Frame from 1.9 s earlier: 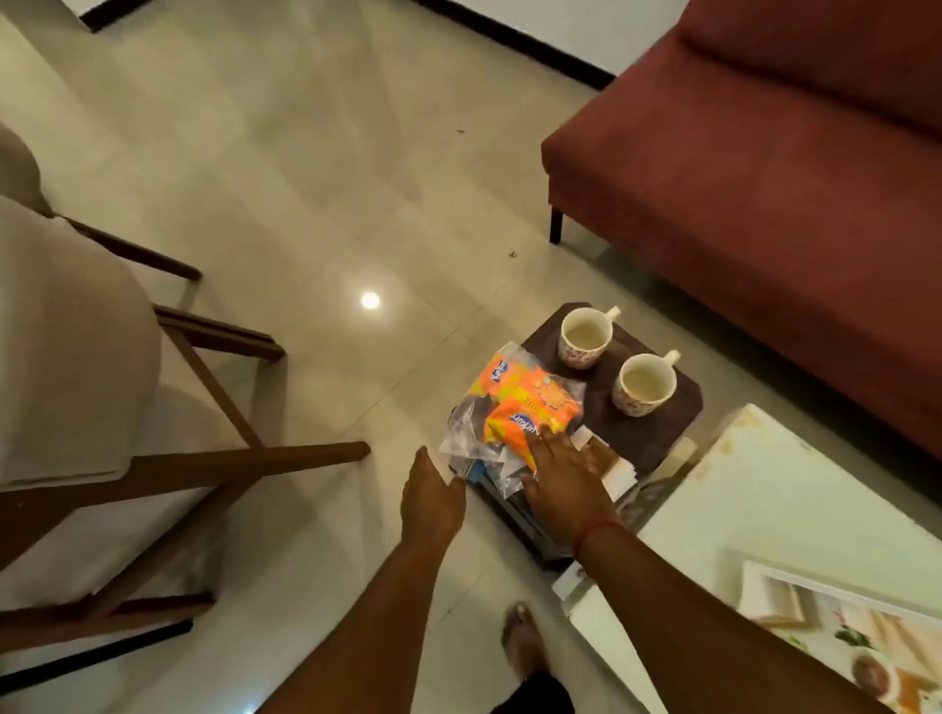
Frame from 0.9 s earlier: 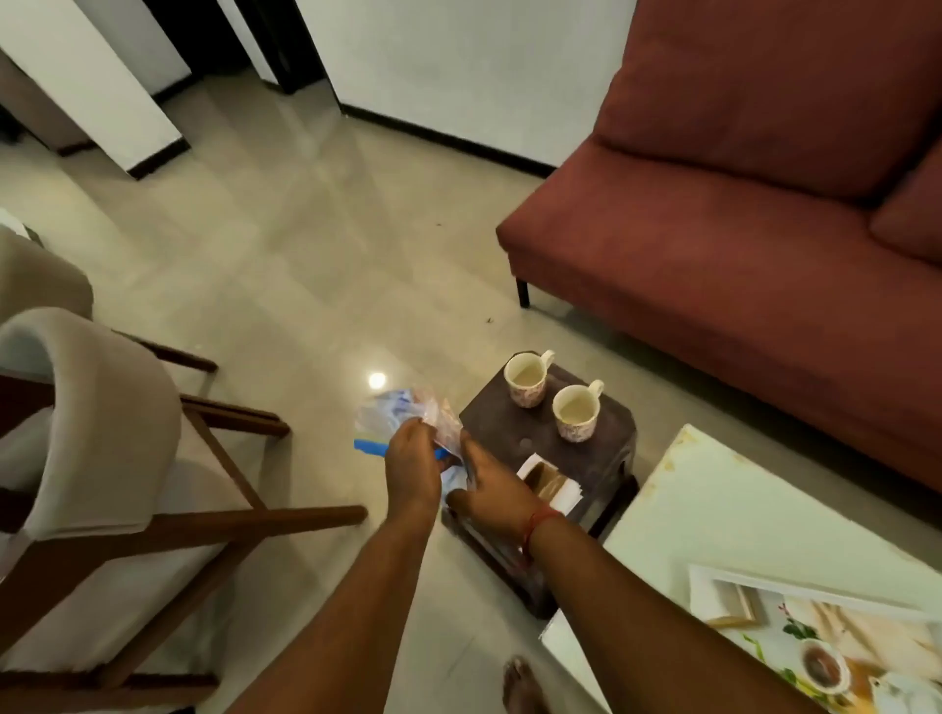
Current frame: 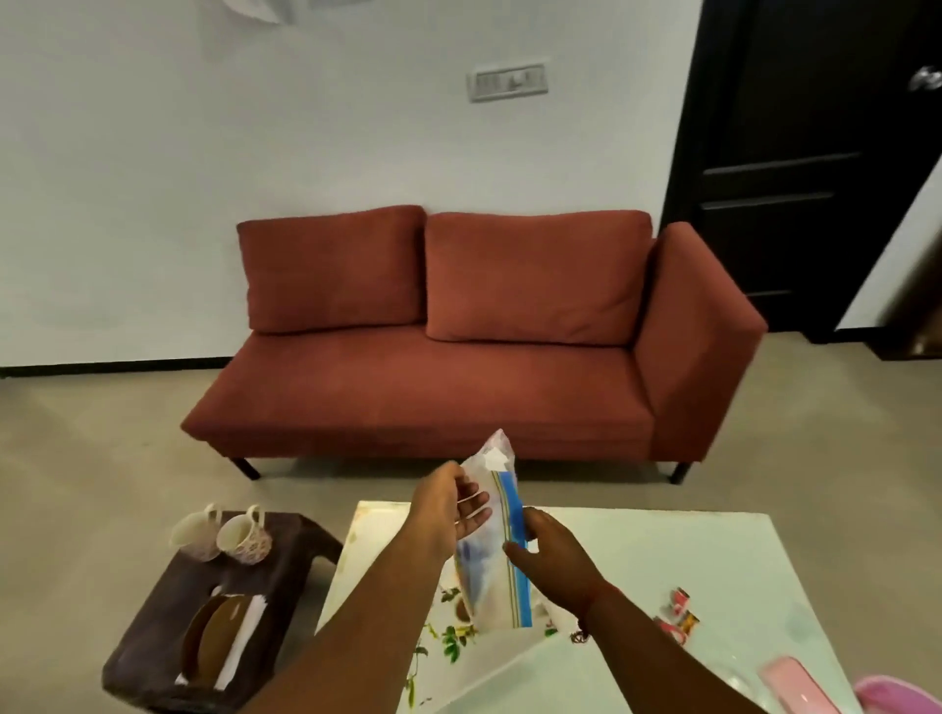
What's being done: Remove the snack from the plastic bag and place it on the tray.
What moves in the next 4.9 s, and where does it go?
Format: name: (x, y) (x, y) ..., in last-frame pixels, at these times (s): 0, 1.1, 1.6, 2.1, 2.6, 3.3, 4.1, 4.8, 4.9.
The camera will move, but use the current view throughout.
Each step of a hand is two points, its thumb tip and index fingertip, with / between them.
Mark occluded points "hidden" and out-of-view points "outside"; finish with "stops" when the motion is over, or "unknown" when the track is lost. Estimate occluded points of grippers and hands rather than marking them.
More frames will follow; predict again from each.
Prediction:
clear zip bag with blue seal: (493, 530) (438, 506) (479, 474) (475, 460) (471, 476) (521, 477) (401, 557) (380, 578) (389, 572)
orange Kurkure snack packet: hidden hidden hidden hidden hidden (491, 527) (518, 526) (487, 635) (487, 649)
orange Kurkure snack packet: hidden hidden hidden hidden hidden hidden (401, 567) (383, 584) (384, 581)
left hand: (465, 475)/(475, 483) (442, 489)/(452, 497) (472, 461)/(485, 472) (477, 461)/(490, 452) (414, 453)/(417, 467) (468, 440)/(482, 439) (355, 563)/(355, 555) (330, 582)/(328, 572) (339, 574)/(338, 563)
right hand: (501, 545)/(501, 523) (442, 511)/(437, 511) (470, 489)/(471, 467) (493, 452)/(488, 459) (541, 442)/(531, 446) (492, 494)/(496, 516) (531, 510)/(523, 503) (469, 625)/(470, 619) (477, 603)/(478, 589)

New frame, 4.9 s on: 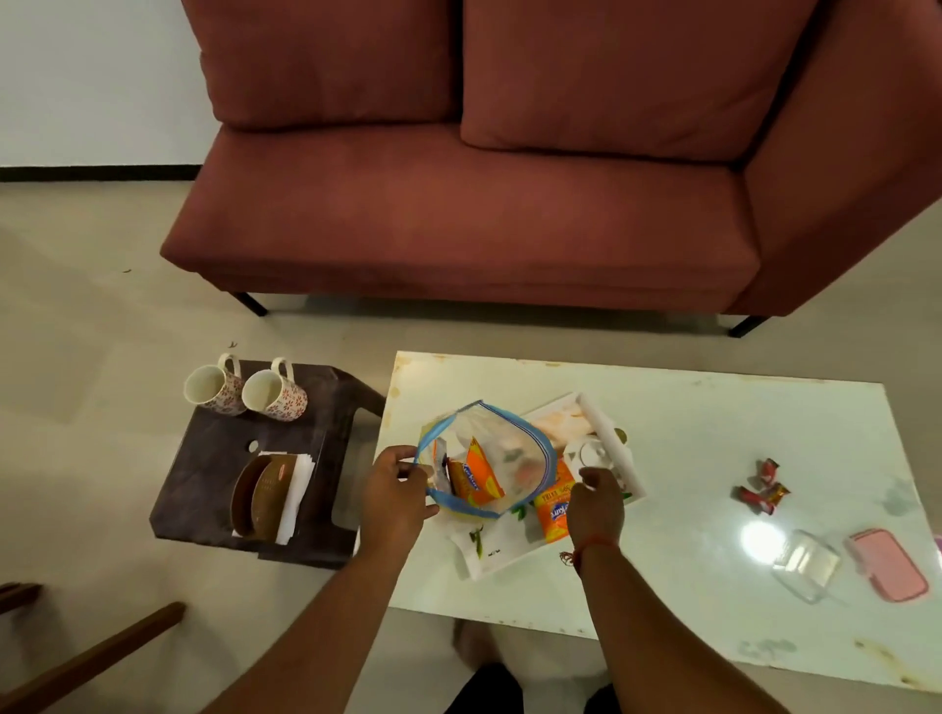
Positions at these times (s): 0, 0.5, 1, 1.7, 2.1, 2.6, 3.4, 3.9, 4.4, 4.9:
clear zip bag with blue seal: (483, 464) (634, 456) (689, 471) (458, 432) (387, 448) (446, 444) (837, 490) (668, 442) (441, 445) (413, 453)
orange Kurkure snack packet: (477, 473) (575, 461) (609, 451) (555, 400) (532, 472) stops
orange Kurkure snack packet: (442, 467) hidden hidden (445, 448) (350, 455) (418, 454) (678, 437) (626, 428) (596, 418) (567, 448)
left hand: (422, 466)/(418, 452) (543, 421)/(545, 408) (601, 431)/(599, 418) (396, 449)/(391, 438) (326, 467)/(324, 456) (384, 447)/(381, 436) (713, 431)/(732, 424) (582, 421)/(586, 416) (380, 465)/(372, 453) (357, 459)/(355, 449)
right hand: (581, 491)/(577, 474) (602, 465)/(602, 446) (662, 447)/(649, 436) (631, 395)/(616, 388) (552, 459)/(541, 456) (548, 466)/(538, 461) (686, 485)/(675, 451) (667, 445)/(644, 429) (625, 428)/(614, 417) (560, 457)/(567, 441)

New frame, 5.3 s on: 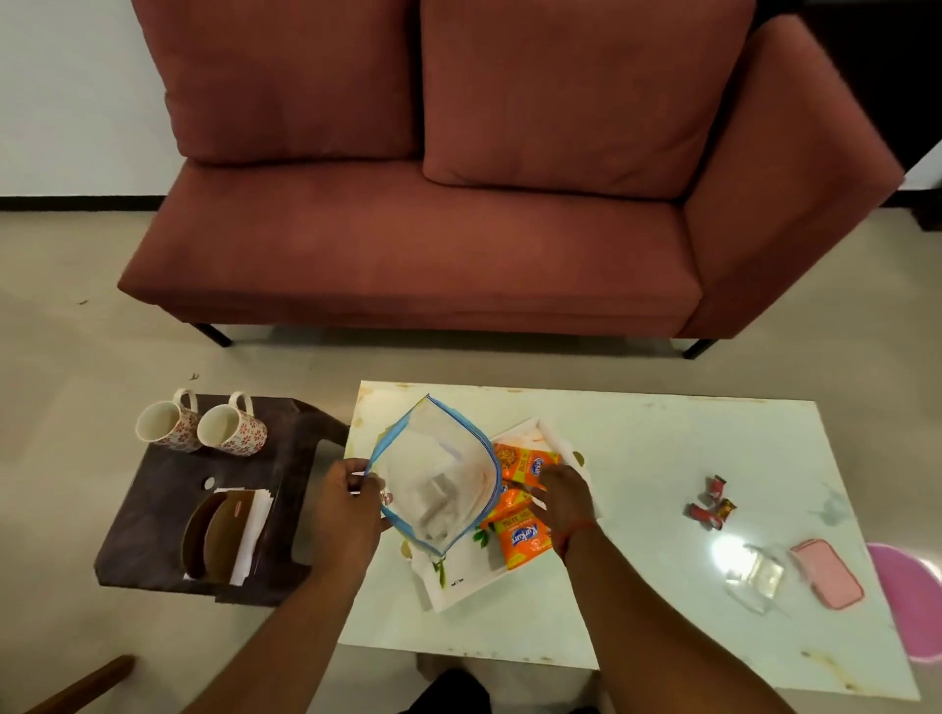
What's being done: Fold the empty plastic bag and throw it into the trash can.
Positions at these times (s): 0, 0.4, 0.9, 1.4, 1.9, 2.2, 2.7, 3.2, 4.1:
clear zip bag with blue seal: (433, 476) (541, 457) (635, 416) (549, 407) (578, 468) (595, 390) (591, 390) (595, 377) (624, 385)
left hand: (375, 477)/(370, 465) (495, 455)/(490, 446) (600, 412)/(584, 422) (504, 395)/(492, 382) (450, 396)/(461, 385) (452, 388)/(471, 377) (484, 354)/(486, 365) (469, 329)/(451, 315) (577, 335)/(582, 328)
right hand: (539, 471)/(532, 469) (587, 450)/(577, 439) (605, 489)/(586, 449) (636, 477)/(616, 452) (705, 402)/(697, 395) (748, 344)/(754, 338) (709, 327)/(712, 307) (701, 347)/(713, 314) (638, 367)/(632, 347)

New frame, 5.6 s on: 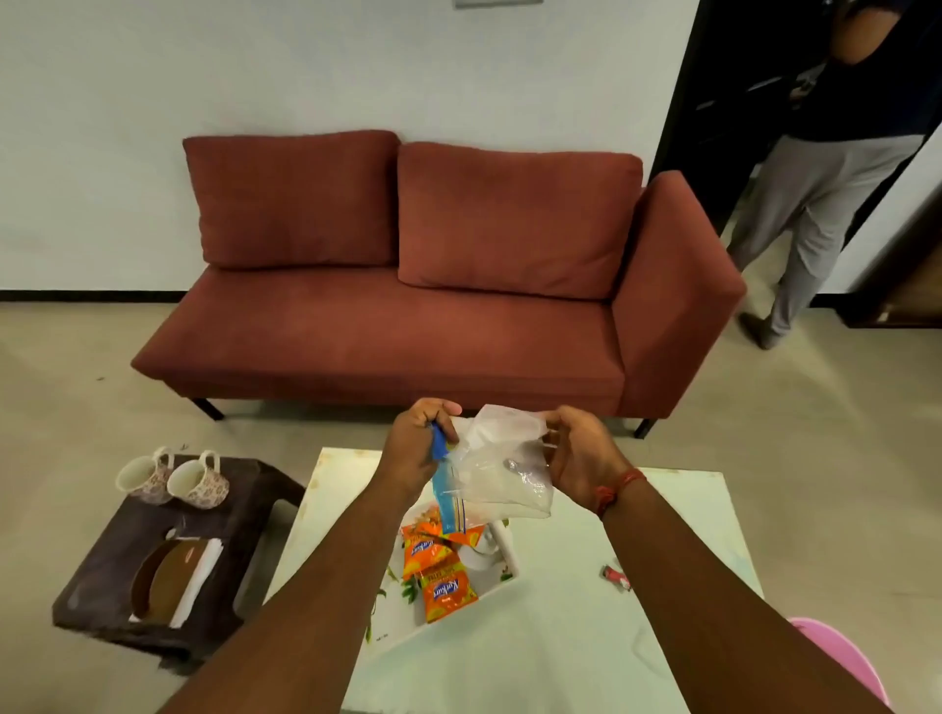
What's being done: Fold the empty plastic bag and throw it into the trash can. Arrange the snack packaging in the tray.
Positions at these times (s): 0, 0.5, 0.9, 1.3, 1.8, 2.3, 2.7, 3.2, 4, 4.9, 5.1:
clear zip bag with blue seal: (495, 468) (518, 508) (547, 536) (654, 492) (901, 551) (920, 606) (870, 651) (862, 653) hidden hidden hidden
left hand: (433, 423)/(450, 433) (458, 462)/(482, 460) (514, 528)/(534, 507) (662, 498)/(664, 486) (881, 536)/(893, 553) (927, 610)/(895, 611) (806, 619)/(767, 585) (772, 619)/(738, 578) (489, 600)/(466, 547) (436, 567)/(418, 541) (435, 538)/(420, 517)
right hand: (537, 419)/(521, 429) (553, 510)/(531, 465) (580, 536)/(569, 485) (655, 537)/(653, 461) (863, 558)/(861, 557) (900, 626)/(885, 616) (856, 671)/(852, 657) (831, 673)/(823, 649) (519, 623)/(560, 571) (472, 559)/(494, 553) (476, 532)/(483, 542)

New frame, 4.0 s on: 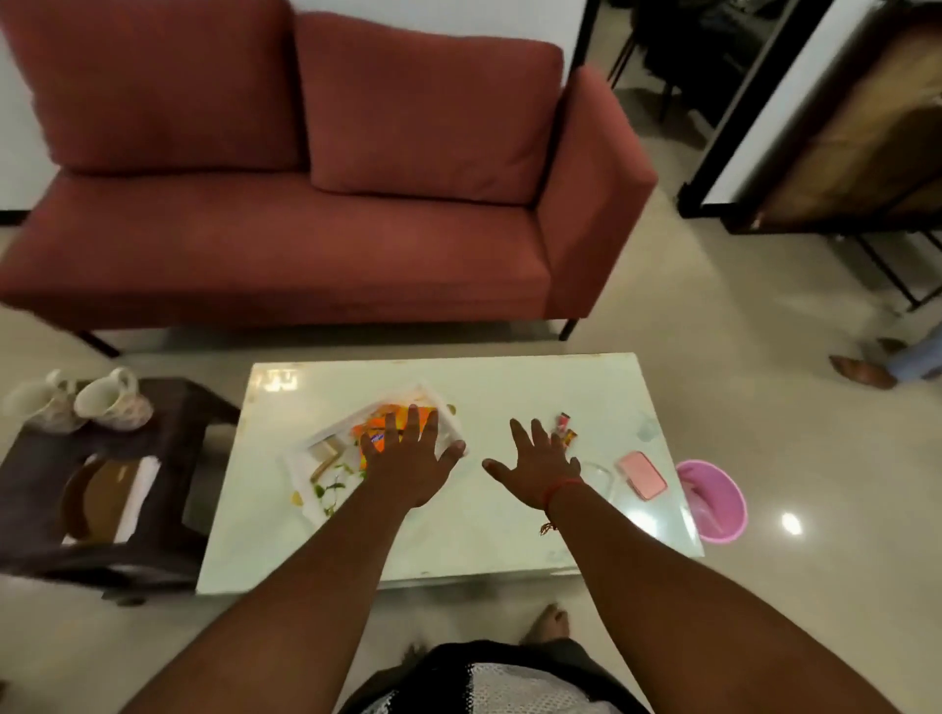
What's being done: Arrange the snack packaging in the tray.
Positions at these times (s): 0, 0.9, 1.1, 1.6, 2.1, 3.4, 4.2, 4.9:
orange Kurkure snack packet: (404, 469) (404, 469) (404, 469) (404, 469) (404, 469) (404, 469) (404, 469) (400, 448)
orange Kurkure snack packet: (371, 436) (371, 436) (371, 436) (371, 436) (371, 436) (450, 426) (454, 429) (470, 430)
orange Kurkure snack packet: (403, 418) (403, 418) (403, 418) (415, 400) (425, 396) stops
left hand: (459, 442)/(432, 408) (398, 444)/(377, 426) (392, 425)/(374, 410) (409, 425)/(397, 415) (420, 420)/(412, 408) (442, 442)/(439, 427) (440, 440)/(439, 439) (393, 450)/(381, 447)
right hand: (486, 459)/(516, 420) (431, 435)/(449, 431) (430, 417)/(437, 427) (439, 392)/(434, 380) (447, 388)/(450, 373) (467, 407)/(458, 408) (480, 413)/(481, 403) (419, 436)/(417, 431)

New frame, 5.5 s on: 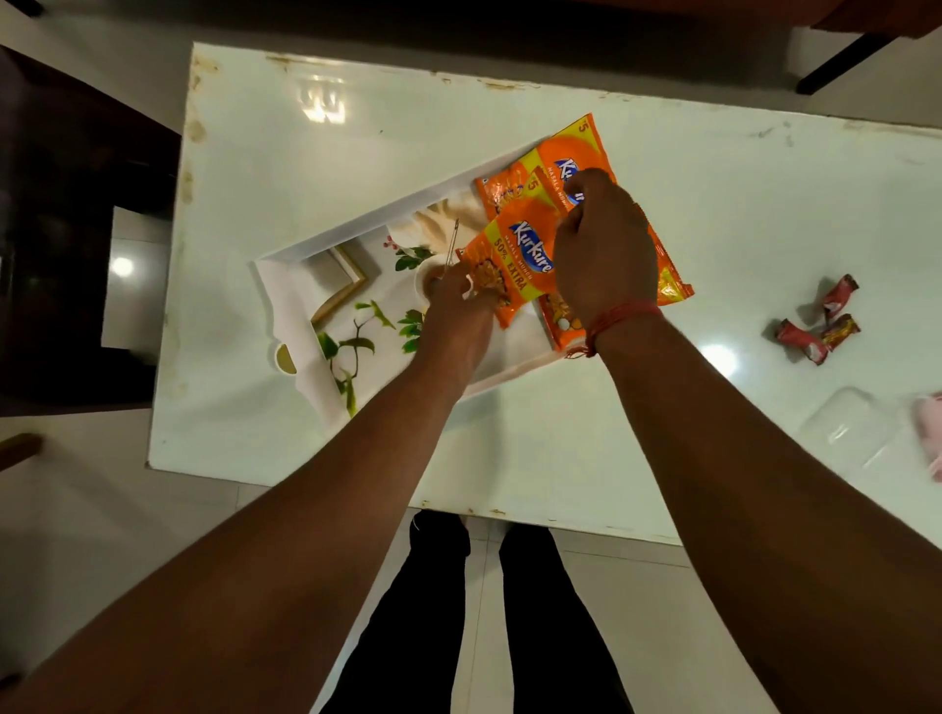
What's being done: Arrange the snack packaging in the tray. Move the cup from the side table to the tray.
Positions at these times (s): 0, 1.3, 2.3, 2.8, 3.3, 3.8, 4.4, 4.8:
orange Kurkure snack packet: (518, 250) (540, 260) stops
white floral mug: hidden outside outside (67, 123) (400, 242) (422, 241) (414, 246) (414, 246)
white floral mug: outside outside outside (285, 260) (445, 344) (439, 342) (447, 348) (447, 348)
left hand: (499, 297)/(499, 275) (94, 269)/(68, 196) outside (158, 194)/(150, 101) (393, 292)/(443, 249) (414, 291)/(460, 239) (372, 263)/(398, 186) outside
right hand: (572, 210)/(572, 177) (155, 302)/(175, 211) outside (201, 302)/(192, 189) (410, 379)/(438, 292) (395, 374)/(440, 303) (366, 380)/(439, 305) outside/(36, 257)

